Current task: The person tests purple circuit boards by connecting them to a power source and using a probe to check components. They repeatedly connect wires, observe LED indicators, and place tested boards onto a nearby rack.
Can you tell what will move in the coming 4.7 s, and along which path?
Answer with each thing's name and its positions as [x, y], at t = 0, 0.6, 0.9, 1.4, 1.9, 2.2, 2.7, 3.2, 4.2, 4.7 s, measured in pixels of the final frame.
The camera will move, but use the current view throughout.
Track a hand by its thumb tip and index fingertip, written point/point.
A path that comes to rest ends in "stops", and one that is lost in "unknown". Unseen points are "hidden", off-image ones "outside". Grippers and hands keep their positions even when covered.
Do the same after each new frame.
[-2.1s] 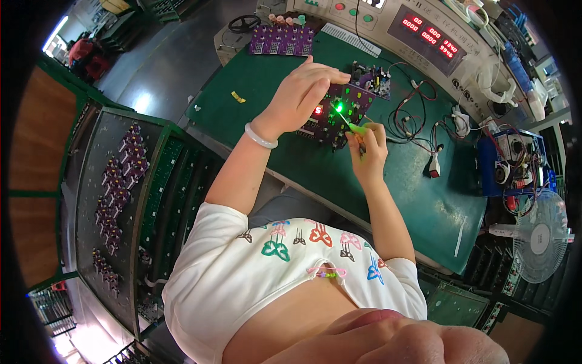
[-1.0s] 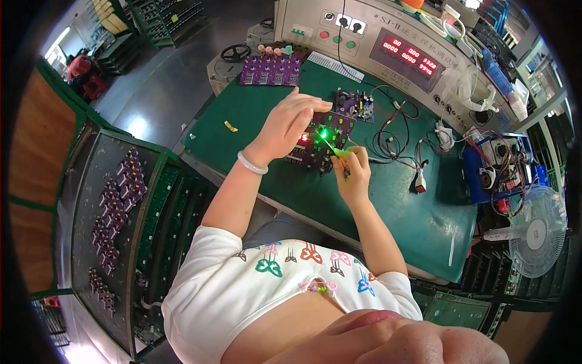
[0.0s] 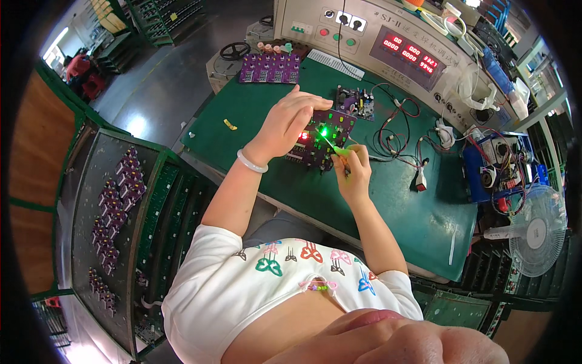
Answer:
purple circuit board panel: [321, 138] [321, 139] [321, 138] [321, 138] [321, 138] [322, 138] [322, 139] [308, 143] [299, 151] [304, 153]
small orange-handled screwdriver probe: [336, 149] [336, 149] [335, 148] [335, 148] [335, 148] [335, 149] [328, 163] [423, 187] [307, 175] [334, 173]
orange and yellow wire harness: hidden hidden hidden hidden hidden hidden [360, 149] [360, 149] [326, 169] [345, 178]

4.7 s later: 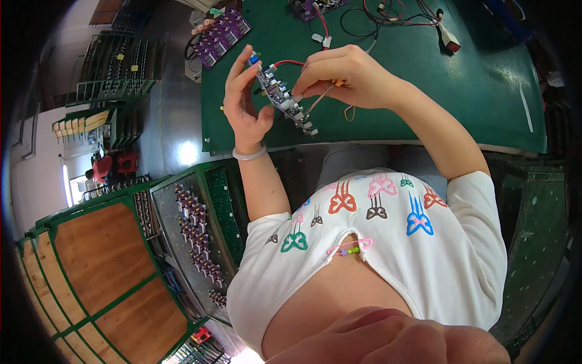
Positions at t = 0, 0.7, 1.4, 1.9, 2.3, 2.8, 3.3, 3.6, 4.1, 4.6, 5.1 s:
purple circuit board panel: [280, 94] [284, 93] [280, 101] [281, 101] [281, 105] [287, 101] [281, 79] [290, 70] [284, 69] [279, 72] [279, 74]
small orange-handled screwdriver probe: [329, 89] [336, 89] [298, 57] [294, 42] [302, 43] [306, 47] [452, 36] [453, 39] [401, 18] [306, 78] [302, 72]
orange and yellow wire harness: [327, 94] [331, 93] [267, 36] stops
red power wire with white connectors: [314, 50] [314, 50] [318, 34] [321, 19] [320, 17] [320, 16] [274, 23] stops
left hand: [277, 107]/[257, 61] [283, 104]/[258, 62] [269, 115]/[257, 73] [267, 108]/[260, 80] [274, 109]/[264, 84] [281, 122]/[279, 81] [293, 72]/[246, 55] [310, 72]/[257, 45] [295, 71]/[251, 40] [275, 69]/[223, 39] [272, 70]/[227, 40]
right hand: [315, 90]/[299, 90] [317, 90]/[306, 89] [286, 73]/[270, 67] [277, 61]/[271, 53] [280, 65]/[273, 58] [283, 64]/[273, 57] [454, 45]/[451, 25] [455, 53]/[444, 27] [399, 38]/[388, 22] [295, 63]/[275, 61] [281, 69]/[288, 58]

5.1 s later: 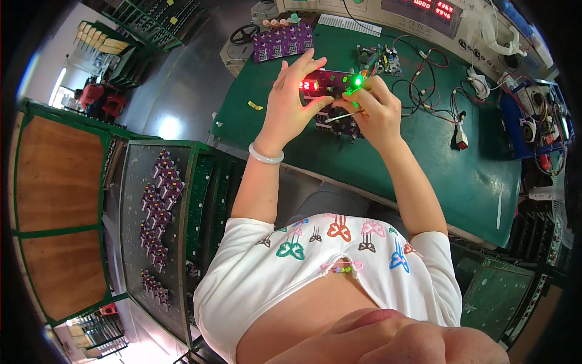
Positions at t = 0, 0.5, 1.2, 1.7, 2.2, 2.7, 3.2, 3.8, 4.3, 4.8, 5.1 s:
small orange-handled screwdriver probe: [353, 114] [347, 96] stops
left hand: [329, 98]/[316, 52] [329, 98]/[315, 54] [331, 101]/[327, 63] [332, 99]/[310, 49] stops
right hand: [337, 102]/[350, 97] [352, 106]/[357, 95] stops

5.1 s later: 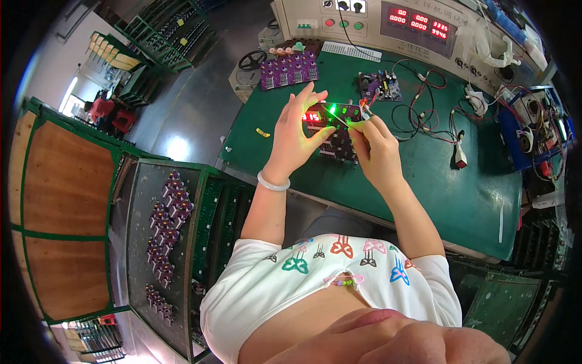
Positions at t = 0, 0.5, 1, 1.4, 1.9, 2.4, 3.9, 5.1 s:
purple circuit board panel: [334, 132] [333, 132] [333, 132] [333, 132] [333, 132] [331, 132] [365, 140] [327, 148]
small orange-handled screwdriver probe: [346, 123] [346, 123] [346, 124] [346, 124] [346, 124] [347, 126] [464, 157] [376, 164]
orange and yellow wire harness: [366, 107] [366, 107] [366, 107] [366, 107] [366, 107] [366, 107] [366, 107] [365, 167]
left hand: [333, 129]/[314, 83] [333, 129]/[314, 84] [333, 129]/[315, 84] [333, 129]/[316, 86] [333, 129]/[314, 86] [332, 130]/[316, 86] [314, 118]/[324, 94] [329, 162]/[325, 125]
right hand: [353, 132]/[354, 128] [352, 134]/[355, 129] [354, 131]/[354, 127] [354, 131]/[354, 127] [351, 133]/[354, 129] [351, 133]/[354, 129] [460, 161]/[464, 153] [370, 161]/[353, 146]

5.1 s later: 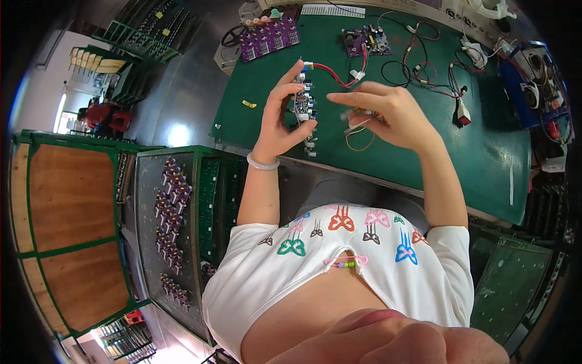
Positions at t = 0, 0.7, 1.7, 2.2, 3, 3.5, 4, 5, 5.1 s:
purple circuit board panel: [305, 107] [304, 107] [145, 203] [158, 191] [160, 179] stops
purple circuit board panel: [269, 39] [269, 39] [269, 39] [269, 39] [271, 39] [255, 46] [313, 135] [299, 157] [302, 136]
small orange-handled screwdriver probe: [366, 120] [378, 65] [367, 106] [377, 121] [365, 126] [346, 134] [368, 100] [354, 123] [358, 129]
orange and yellow wire harness: [357, 126] [329, 97] [329, 97] [329, 97] [355, 121] [357, 141] [377, 114] [361, 129] [358, 133]
red power wire with white connectors: [344, 84] [353, 57] [346, 97] [346, 97] [377, 94] [381, 93] [381, 81] [380, 94] [380, 94]
left hand: [315, 123]/[303, 84] [321, 113]/[322, 83] [154, 175]/[149, 169] [162, 168]/[155, 170] [249, 45]/[233, 48] [239, 55]/[221, 38] [275, 142]/[288, 138] [313, 190]/[250, 154] [305, 161]/[232, 128]
right hand: [360, 117]/[338, 103] [359, 63]/[353, 57] [368, 108]/[354, 97] [378, 117]/[369, 109] [359, 128]/[375, 128] [358, 141]/[354, 133] [358, 111]/[355, 109] [352, 132]/[349, 128] [357, 138]/[354, 133]

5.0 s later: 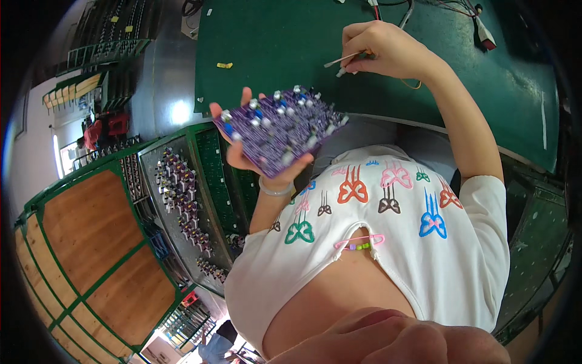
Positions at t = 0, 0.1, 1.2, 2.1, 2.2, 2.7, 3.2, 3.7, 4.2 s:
purple circuit board panel: [280, 129] [272, 104] [288, 73] [274, 75] [270, 76] [256, 88] [251, 93] [251, 96] [254, 76]
small orange-handled screwdriver probe: [352, 56] [359, 62] [354, 69] [366, 55] [370, 50] [302, 40] [301, 39] [301, 43] [394, 10]
orange and yellow wire harness: [362, 62] [360, 69] [357, 69] [349, 54] [352, 61] stops
red power wire with white connectors: [376, 15] [377, 15] [379, 16] [379, 16] [373, 32] [323, 34] [323, 33] [322, 35] [345, 31]
left hand: [317, 154]/[226, 136] [298, 123]/[200, 110] [310, 99]/[215, 81] [284, 98]/[204, 83] [284, 99]/[204, 85] [297, 114]/[214, 91] [295, 120]/[219, 91] [295, 123]/[221, 90] [305, 104]/[216, 74]
right hand: [352, 67]/[347, 63] [360, 73]/[355, 68] [361, 70]/[360, 64] [370, 62]/[363, 53] [370, 56]/[366, 48] [311, 51]/[311, 44] [311, 51]/[310, 44] [311, 53]/[309, 45] [384, 10]/outside

